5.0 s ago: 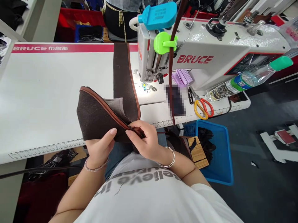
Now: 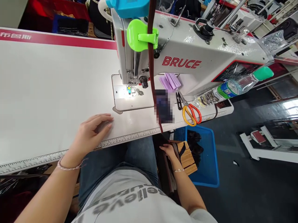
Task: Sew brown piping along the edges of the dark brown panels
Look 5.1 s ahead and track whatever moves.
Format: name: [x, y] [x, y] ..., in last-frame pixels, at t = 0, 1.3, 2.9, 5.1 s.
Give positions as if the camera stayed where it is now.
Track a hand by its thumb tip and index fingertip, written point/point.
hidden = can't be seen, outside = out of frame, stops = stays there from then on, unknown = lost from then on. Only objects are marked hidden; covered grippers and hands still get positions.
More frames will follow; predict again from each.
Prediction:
right hand: [158, 145]/[161, 147] [173, 175]/[176, 179] [97, 127]/[100, 111] [120, 127]/[119, 121]

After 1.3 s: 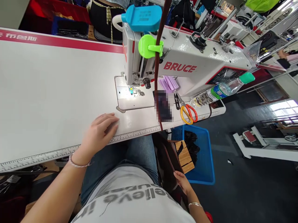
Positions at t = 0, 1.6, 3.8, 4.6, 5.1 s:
long dark brown fabric panels with grey backing: hidden outside outside [26, 116] [31, 120]
right hand: [172, 172]/[175, 176] [102, 125]/[104, 110] [125, 124]/[123, 119] [85, 137]/[70, 129] [89, 133]/[79, 126]

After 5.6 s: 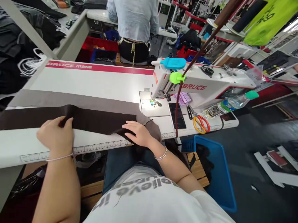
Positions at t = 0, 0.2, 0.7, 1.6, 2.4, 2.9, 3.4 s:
long dark brown fabric panels with grey backing: [91, 116] [92, 116] [94, 118] [93, 119] [97, 118] [93, 118] [91, 118]
left hand: [72, 119]/[66, 117] [71, 117]/[66, 115] [67, 120]/[61, 130] [63, 126]/[59, 129] [61, 122]/[60, 118] [64, 118]/[65, 119] [57, 123]/[53, 121]

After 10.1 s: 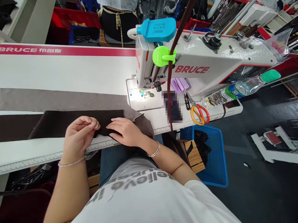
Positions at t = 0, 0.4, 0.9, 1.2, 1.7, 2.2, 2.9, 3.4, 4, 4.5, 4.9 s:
left hand: [96, 125]/[91, 124] [95, 125]/[91, 125] [95, 125]/[91, 125] [95, 126]/[91, 125] [113, 125]/[114, 124] [113, 123]/[114, 124] [112, 121]/[114, 123] stops
right hand: [110, 134]/[106, 130] [110, 134]/[106, 130] [110, 133]/[106, 130] [110, 133]/[106, 130] [110, 131]/[114, 131] [110, 133]/[114, 132] [113, 130]/[114, 131] [110, 131]/[114, 131] [114, 128]/[115, 132] [115, 128]/[116, 133] [113, 128]/[115, 130]

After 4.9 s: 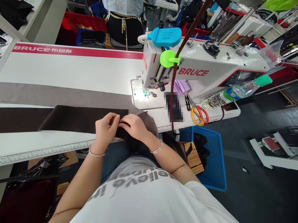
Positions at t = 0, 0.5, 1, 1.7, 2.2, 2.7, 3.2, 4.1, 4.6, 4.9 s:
left hand: [119, 117]/[119, 120] [119, 117]/[120, 121] [120, 121]/[117, 117] [120, 121]/[118, 120] [120, 122]/[114, 124] [118, 122]/[111, 125] [120, 123]/[111, 125] [97, 136]/[90, 137] [121, 128]/[122, 116] [110, 126]/[112, 123]
right hand: [118, 124]/[120, 126] [120, 123]/[120, 127] [122, 121]/[120, 125] [120, 121]/[120, 124] [121, 121]/[119, 123] [122, 121]/[119, 122] [122, 121]/[119, 120] [122, 123]/[119, 122] [126, 126]/[125, 119] [129, 129]/[131, 120]

